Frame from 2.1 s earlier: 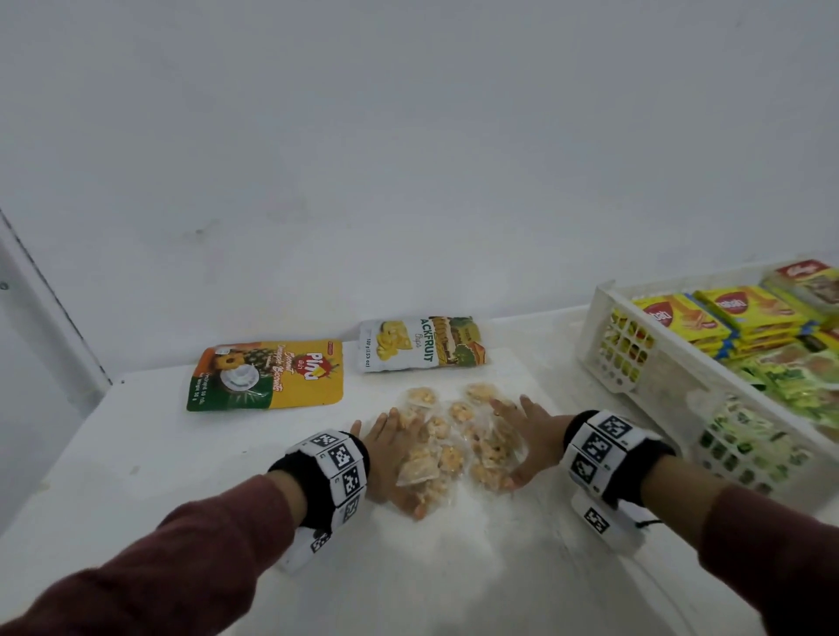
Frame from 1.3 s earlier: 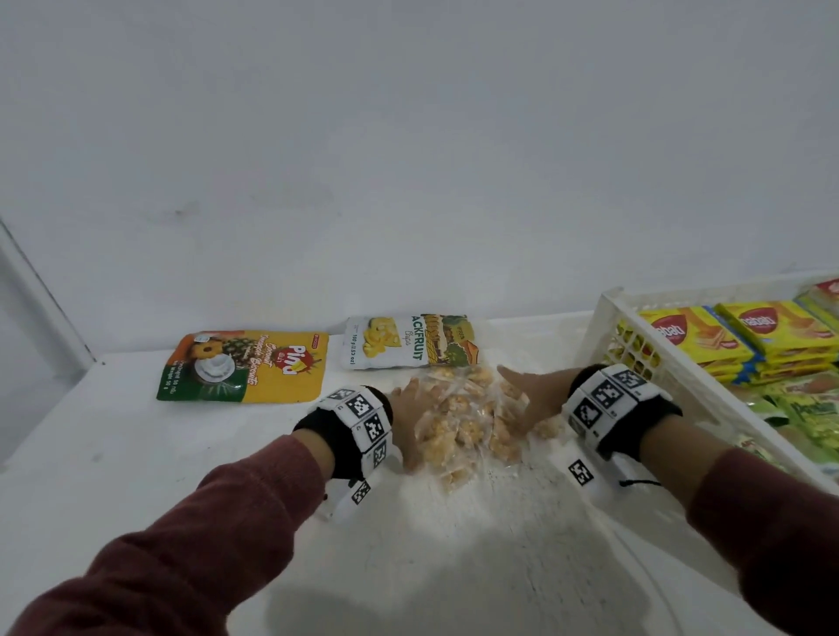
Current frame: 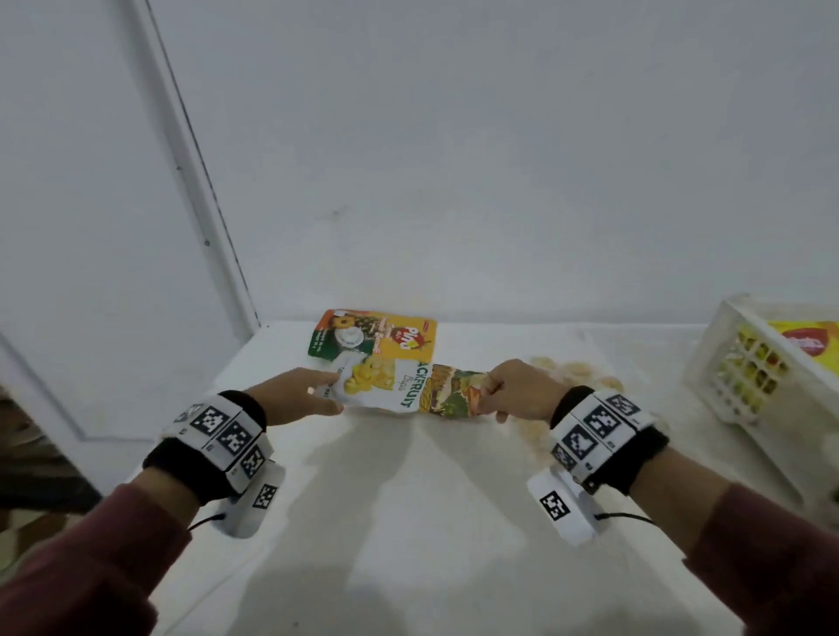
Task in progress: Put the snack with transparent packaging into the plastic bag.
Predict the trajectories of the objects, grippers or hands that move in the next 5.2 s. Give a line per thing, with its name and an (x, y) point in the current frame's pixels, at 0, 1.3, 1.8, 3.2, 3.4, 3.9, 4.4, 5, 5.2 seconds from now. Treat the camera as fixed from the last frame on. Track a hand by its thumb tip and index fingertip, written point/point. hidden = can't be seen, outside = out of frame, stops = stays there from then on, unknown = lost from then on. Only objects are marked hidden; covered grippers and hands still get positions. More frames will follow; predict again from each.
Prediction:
white jackfruit chips pouch: (409, 388) (361, 418) (366, 405) (288, 338) (297, 341) (365, 368) (361, 392) (357, 385) (354, 376)
left hand: (344, 408)/(342, 375) (340, 432)/(377, 406) (339, 425)/(362, 395) (247, 364)/(264, 348) (255, 362)/(263, 364) (333, 374)/(336, 374) (359, 404)/(383, 394) (350, 403)/(354, 373) (339, 401)/(345, 363)
right hand: (476, 408)/(486, 409) (409, 423)/(411, 420) (407, 405)/(402, 404) (432, 401)/(455, 409) (411, 425)/(440, 435) (454, 411)/(461, 399) (504, 416)/(498, 399) (381, 410)/(366, 371) (379, 386)/(358, 383)

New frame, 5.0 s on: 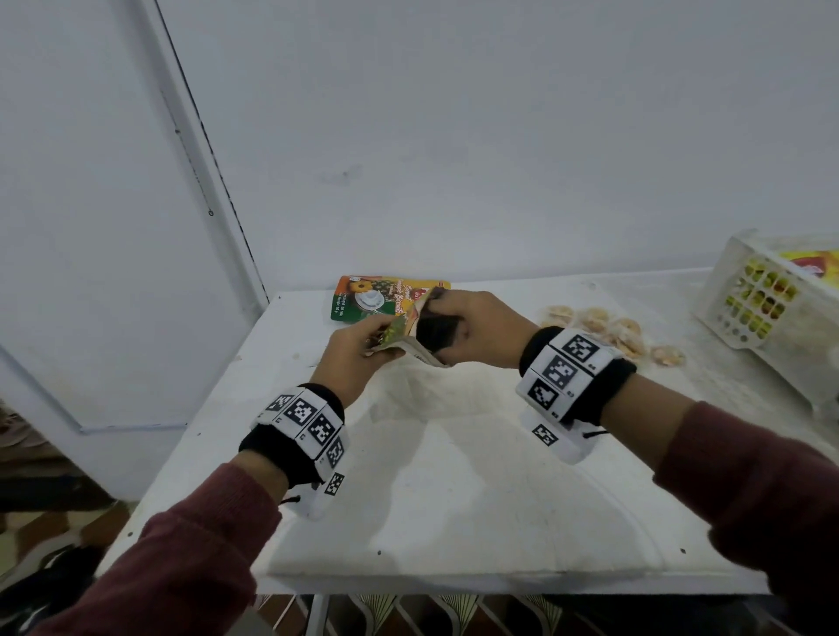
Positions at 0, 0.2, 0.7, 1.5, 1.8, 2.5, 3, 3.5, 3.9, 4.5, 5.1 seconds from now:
white jackfruit chips pouch: (404, 336) (400, 327) (388, 322) (379, 372) (363, 368) stops
clear zip plastic bag: hidden hidden hidden (532, 404) (520, 354) (545, 332) (561, 297) (589, 305) (561, 307) (541, 322) (549, 320)
small clear-wrapped snack: hidden hidden hidden hidden hidden hidden hidden hidden hidden (576, 302) (549, 323)
left hand: (400, 352)/(400, 324) (389, 351)/(391, 314) (378, 347)/(385, 308) (421, 431)/(408, 381) (473, 395)/(439, 302) (492, 323)/(493, 328) (572, 294)/(531, 253) (585, 284)/(583, 281) (540, 286)/(535, 270) (531, 299)/(529, 285) (533, 288)/(546, 282)
right hand: (435, 354)/(414, 320) (431, 331)/(407, 332) (386, 351)/(362, 331) (547, 419)/(530, 403) (517, 316)/(516, 325) (599, 284)/(552, 316) (596, 300)/(597, 293) (600, 283)/(590, 268) (586, 276)/(577, 271) (581, 291)/(569, 290) (582, 333)/(569, 322)

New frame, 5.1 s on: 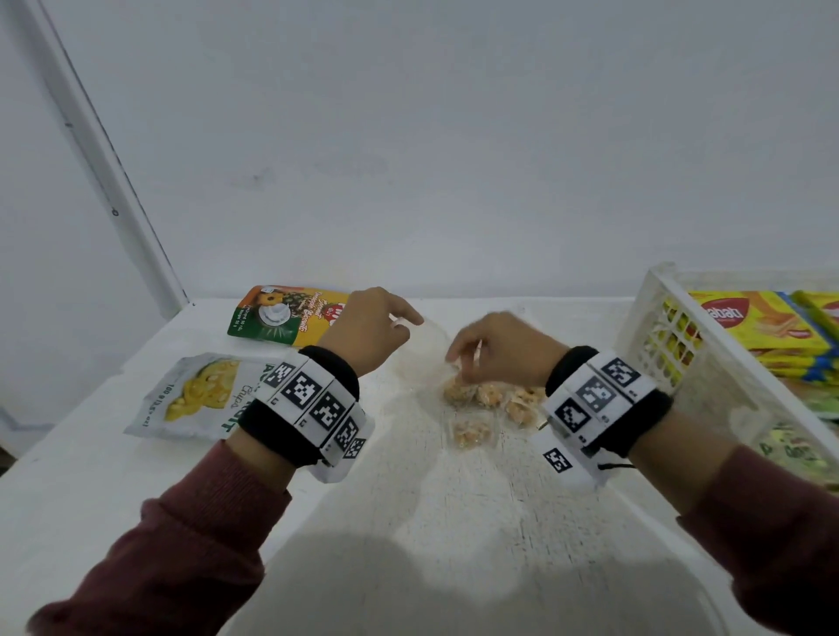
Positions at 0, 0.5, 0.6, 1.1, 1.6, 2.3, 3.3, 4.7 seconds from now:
clear zip plastic bag: (419, 357) (409, 344) (409, 346) (406, 342) (410, 344) (415, 347) (431, 342) (439, 349)
small clear-wrapped snack: (417, 361) (404, 374) (398, 374) (392, 369) (392, 369) (398, 369) hidden hidden
small clear-wrapped snack: hidden hidden hidden hidden (450, 355) (431, 317) hidden hidden
left hand: (401, 320)/(422, 313) (393, 325)/(392, 302) (396, 331)/(394, 304) (402, 336)/(396, 301) (403, 337)/(406, 306) (417, 330)/(420, 297) (421, 325)/(428, 298) (424, 326)/(435, 314)
right hand: (455, 374)/(443, 360) (454, 403)/(431, 386) (471, 448)/(445, 419) (458, 393)/(446, 366) (450, 374)/(470, 379) (451, 295)/(444, 308) (490, 299)/(476, 286) (485, 308)/(511, 289)

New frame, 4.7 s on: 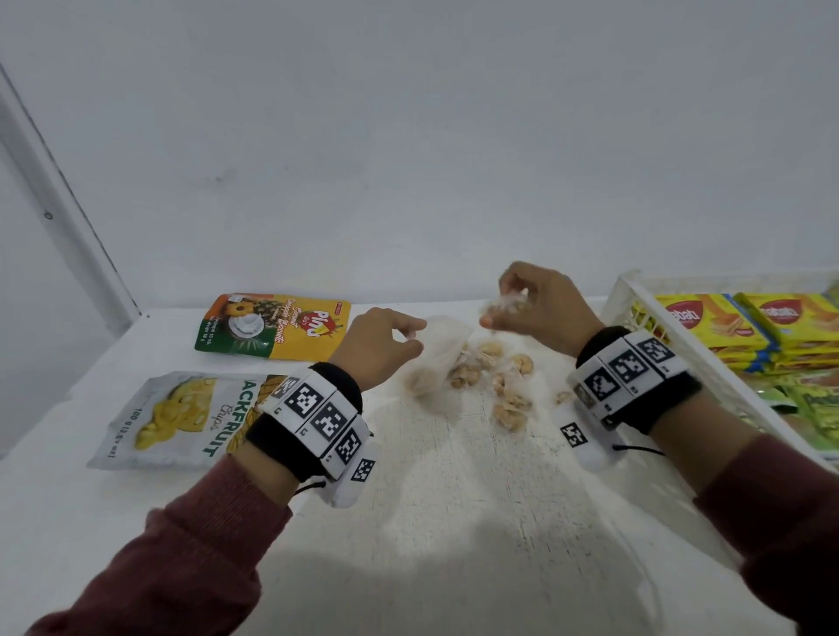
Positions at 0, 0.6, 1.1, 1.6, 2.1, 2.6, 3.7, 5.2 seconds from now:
clear zip plastic bag: (434, 361) (433, 360) (424, 365) (435, 365) (434, 332) (442, 331) (420, 358) (592, 485)
small clear-wrapped snack: (506, 308) (466, 302) (426, 330) hidden hidden hidden hidden hidden
left hand: (419, 339)/(427, 325) (414, 330)/(424, 319) (423, 325)/(431, 328) (422, 317)/(427, 304) (454, 351)/(450, 345) (464, 365)/(458, 333) (408, 298)/(413, 309) (556, 392)/(558, 417)
right hand: (479, 319)/(504, 301) (459, 287)/(454, 275) (430, 333)/(427, 321) (425, 354)/(432, 342) (417, 309)/(431, 250) (445, 294)/(464, 299) (419, 311)/(422, 302) (636, 407)/(637, 411)

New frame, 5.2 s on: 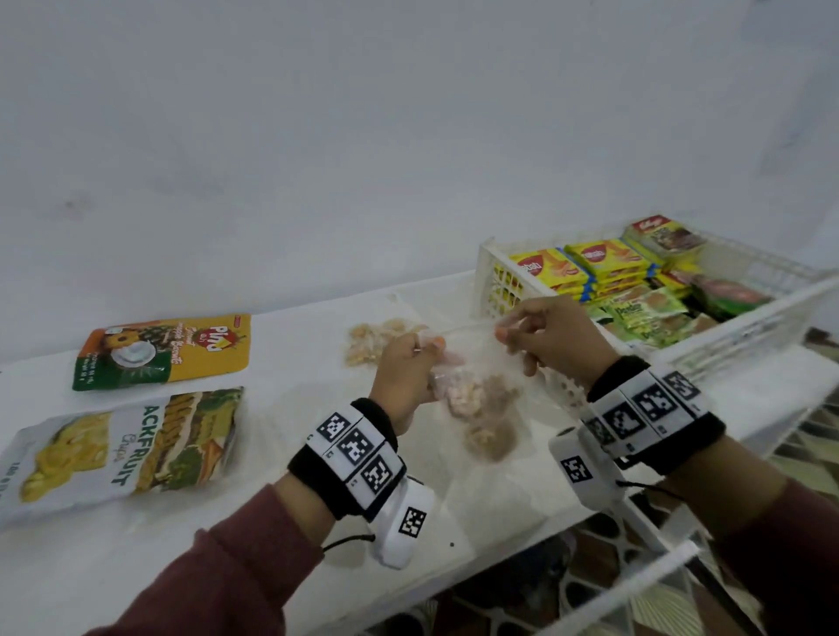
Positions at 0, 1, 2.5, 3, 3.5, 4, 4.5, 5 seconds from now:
clear zip plastic bag: (478, 397) (526, 422) hidden hidden hidden (522, 406) stops
clear zip plastic bag: hidden hidden (198, 362) (251, 358) (304, 350) (337, 334) (319, 322) (314, 324)
small clear-wrapped snack: hidden hidden hidden hidden hidden hidden (361, 351) (348, 297)
left hand: (440, 335)/(444, 352) (500, 410)/(479, 379) (196, 498)/(184, 436) (272, 345)/(260, 343) (273, 346)/(283, 345) (317, 328)/(327, 298) (298, 314)/(294, 315) (290, 318)/(292, 306)
right hand: (497, 331)/(499, 334) (516, 404)/(492, 372) (223, 297)/(208, 297) (270, 338)/(276, 338) (331, 351)/(314, 293) (352, 340)/(328, 311) (368, 355)/(356, 339) (342, 280)/(342, 292)

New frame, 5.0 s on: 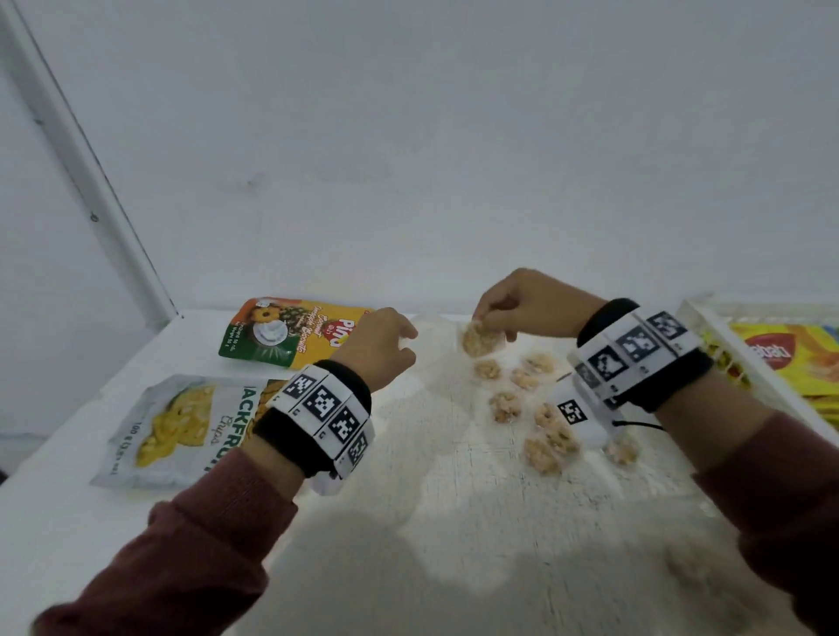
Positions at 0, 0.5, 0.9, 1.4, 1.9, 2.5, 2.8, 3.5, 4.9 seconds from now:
clear zip plastic bag: (433, 357) (448, 350) (438, 357) (432, 356) (429, 353) (458, 378) (462, 385) (461, 371) (451, 392)
small clear-wrapped snack: (478, 340) (448, 339) (421, 374) (416, 375) (414, 375) (447, 401) (445, 403) hidden hidden
small clear-wrapped snack: hidden hidden hidden hidden (466, 323) (499, 311) (470, 308) (452, 376) hidden
left hand: (408, 346)/(414, 329) (424, 330)/(437, 316) (416, 323)/(436, 318) (416, 330)/(421, 313) (412, 337)/(415, 314) (444, 350)/(447, 331) (446, 352)/(451, 334) (444, 336)/(453, 315) (427, 352)/(437, 344)
right hand: (477, 318)/(474, 331) (443, 309)/(432, 294) (484, 423)/(496, 397) (476, 336)/(487, 353) (463, 327)/(470, 312) (458, 339)/(468, 317) (478, 304)/(456, 287) (535, 352)/(517, 336) (445, 320)/(462, 315)

